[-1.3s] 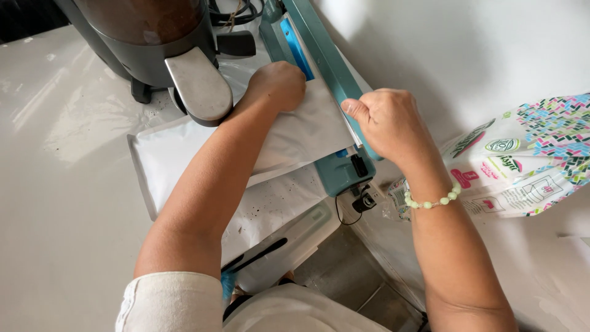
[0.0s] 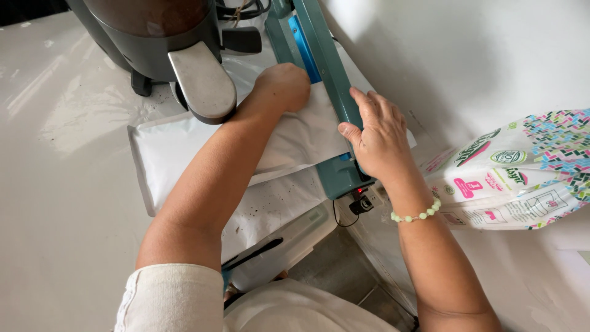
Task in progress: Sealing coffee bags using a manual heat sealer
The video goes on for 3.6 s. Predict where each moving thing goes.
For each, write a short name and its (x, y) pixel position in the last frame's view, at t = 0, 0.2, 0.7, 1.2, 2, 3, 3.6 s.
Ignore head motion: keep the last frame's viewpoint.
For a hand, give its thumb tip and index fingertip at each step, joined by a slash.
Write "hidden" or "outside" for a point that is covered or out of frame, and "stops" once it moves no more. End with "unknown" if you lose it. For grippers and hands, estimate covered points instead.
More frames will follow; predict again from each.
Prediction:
white coffee bag: (258, 143) (257, 143) (259, 142) (258, 142) (257, 140) (195, 225) outside
teal heat sealer lever arm: (334, 76) (333, 76) (334, 76) (335, 76) (339, 66) (345, 60) (345, 60)
left hand: (296, 89)/(294, 98) (296, 90)/(291, 99) (297, 91)/(294, 99) (296, 90)/(292, 99) (292, 87)/(290, 99) (183, 159)/(167, 174) outside
right hand: (341, 124)/(353, 90) (337, 124)/(355, 90) (339, 121)/(356, 90) (339, 122)/(356, 90) (368, 102)/(371, 82) (281, 199)/(291, 214) outside

